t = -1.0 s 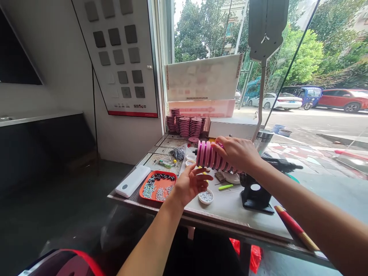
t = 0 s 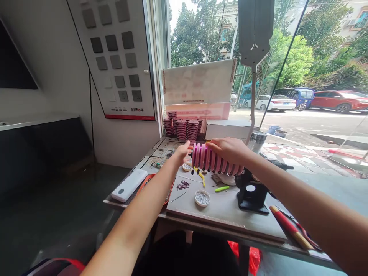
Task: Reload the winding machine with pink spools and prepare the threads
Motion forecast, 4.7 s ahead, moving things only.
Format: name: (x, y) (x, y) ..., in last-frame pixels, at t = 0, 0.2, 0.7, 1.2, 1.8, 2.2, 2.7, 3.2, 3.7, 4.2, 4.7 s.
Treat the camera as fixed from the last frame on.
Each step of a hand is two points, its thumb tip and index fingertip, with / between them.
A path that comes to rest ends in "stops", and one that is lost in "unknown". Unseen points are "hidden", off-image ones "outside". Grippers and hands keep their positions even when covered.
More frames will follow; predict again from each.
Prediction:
row of pink spools: (214, 159) (216, 160) (217, 159) (217, 159) (217, 159) (222, 161) (218, 159) stops
bunch of thin threads with black stoppers: (197, 171) (198, 170) (212, 172) (212, 173) (215, 174) (218, 159) (206, 161) (222, 172) stops

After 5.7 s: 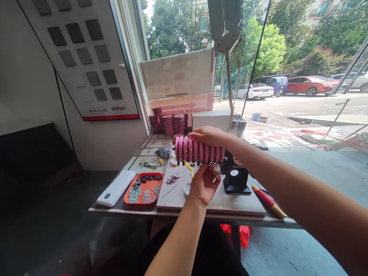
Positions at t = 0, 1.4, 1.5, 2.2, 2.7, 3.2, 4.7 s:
row of pink spools: (200, 150) (200, 148) (204, 150) (199, 150) (199, 150) (191, 146) (198, 149)
bunch of thin threads with black stoppers: (208, 165) (205, 157) (193, 136) (215, 165) (217, 165) (212, 142) (210, 167)
left hand: (209, 164)/(207, 167) (205, 149)/(203, 153) (190, 133)/(189, 137) (221, 168)/(217, 164) (226, 161)/(222, 172) (219, 140)/(212, 156) (220, 166)/(219, 174)
right hand: (189, 134)/(194, 142) (189, 130)/(192, 139) (189, 125)/(191, 138) (190, 135)/(197, 140) (193, 133)/(196, 141) (192, 119)/(190, 132) (198, 125)/(199, 127)

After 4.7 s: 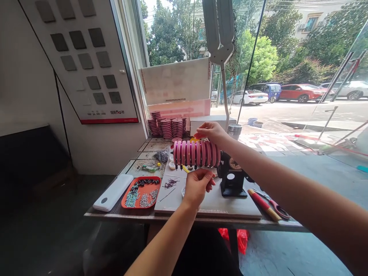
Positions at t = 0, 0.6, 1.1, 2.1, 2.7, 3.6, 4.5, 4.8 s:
row of pink spools: (196, 154) (196, 155) (196, 155) (195, 154) (196, 155) (189, 155) stops
bunch of thin threads with black stoppers: (208, 172) (195, 168) (193, 165) (198, 166) (199, 175) (197, 190) (197, 198) (198, 191)
left hand: (217, 170)/(216, 178) (194, 121)/(195, 123) (162, 137)/(177, 136) (212, 172)/(213, 176) (219, 193)/(215, 207) (217, 214)/(209, 221) (209, 213)/(220, 224) (214, 232)/(214, 244)
right hand: (196, 130)/(197, 133) (199, 122)/(200, 125) unknown

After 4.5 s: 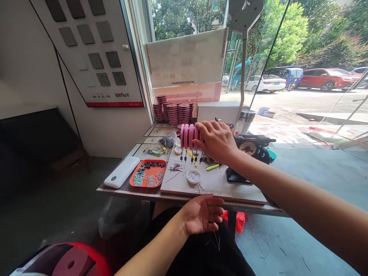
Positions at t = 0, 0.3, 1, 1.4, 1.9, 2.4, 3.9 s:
row of pink spools: (195, 137) (196, 137) (195, 137) (195, 138) (202, 140) (207, 140) (205, 140)
bunch of thin threads with black stoppers: (201, 180) (202, 173) (200, 175) (200, 175) (200, 176) (198, 184) (196, 186)
left hand: (212, 194)/(223, 203) (216, 210)/(215, 220) (210, 224)/(208, 236) (210, 218)/(209, 230) (208, 208)/(206, 219) (207, 207)/(202, 218) (209, 211)/(208, 224)
right hand: (193, 139)/(197, 126) (193, 140)/(197, 126) (195, 139)/(197, 126) (194, 140)/(197, 126) (194, 132)/(198, 127) (193, 123)/(199, 134) (193, 125)/(198, 132)

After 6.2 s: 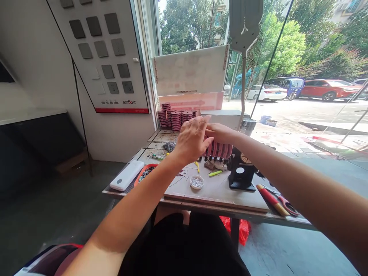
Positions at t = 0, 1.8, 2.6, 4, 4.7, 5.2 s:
bunch of thin threads with black stoppers: (185, 195) hidden hidden (201, 207) (203, 209) (200, 207)
left hand: (210, 138)/(209, 121) (220, 143)/(216, 130) (234, 175)/(236, 173) (195, 222)/(197, 202) (196, 204)/(199, 204) (193, 202)/(196, 204)
right hand: (199, 132)/(200, 135) (248, 130)/(251, 118) (208, 130)/(218, 138) (208, 211)/(203, 206) (210, 207)/(206, 206) (208, 205)/(205, 206)

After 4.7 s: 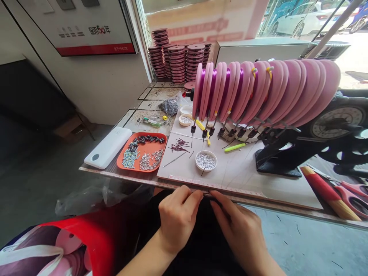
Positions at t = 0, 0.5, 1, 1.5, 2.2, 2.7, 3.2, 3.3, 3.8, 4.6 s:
bunch of thin threads with black stoppers: (206, 194) (203, 193) (198, 207) (195, 219) (207, 218) (207, 219) (213, 231) (211, 231) (208, 228) (207, 225)
left hand: (198, 195)/(201, 193) (194, 195)/(199, 199) (197, 207)/(188, 193) (203, 217)/(189, 200) (208, 221)/(192, 199) (213, 224)/(197, 202) (210, 242)/(212, 236) (215, 241)/(215, 239) (212, 233)/(211, 239) (199, 219)/(200, 223)
right hand: (220, 201)/(211, 194) (217, 199)/(210, 194) (203, 215)/(198, 205) (198, 228)/(190, 220) (214, 226)/(212, 222) (209, 224)/(210, 228) (216, 230)/(216, 234) (214, 236)/(215, 239) (213, 236)/(209, 230) (218, 219)/(215, 224)

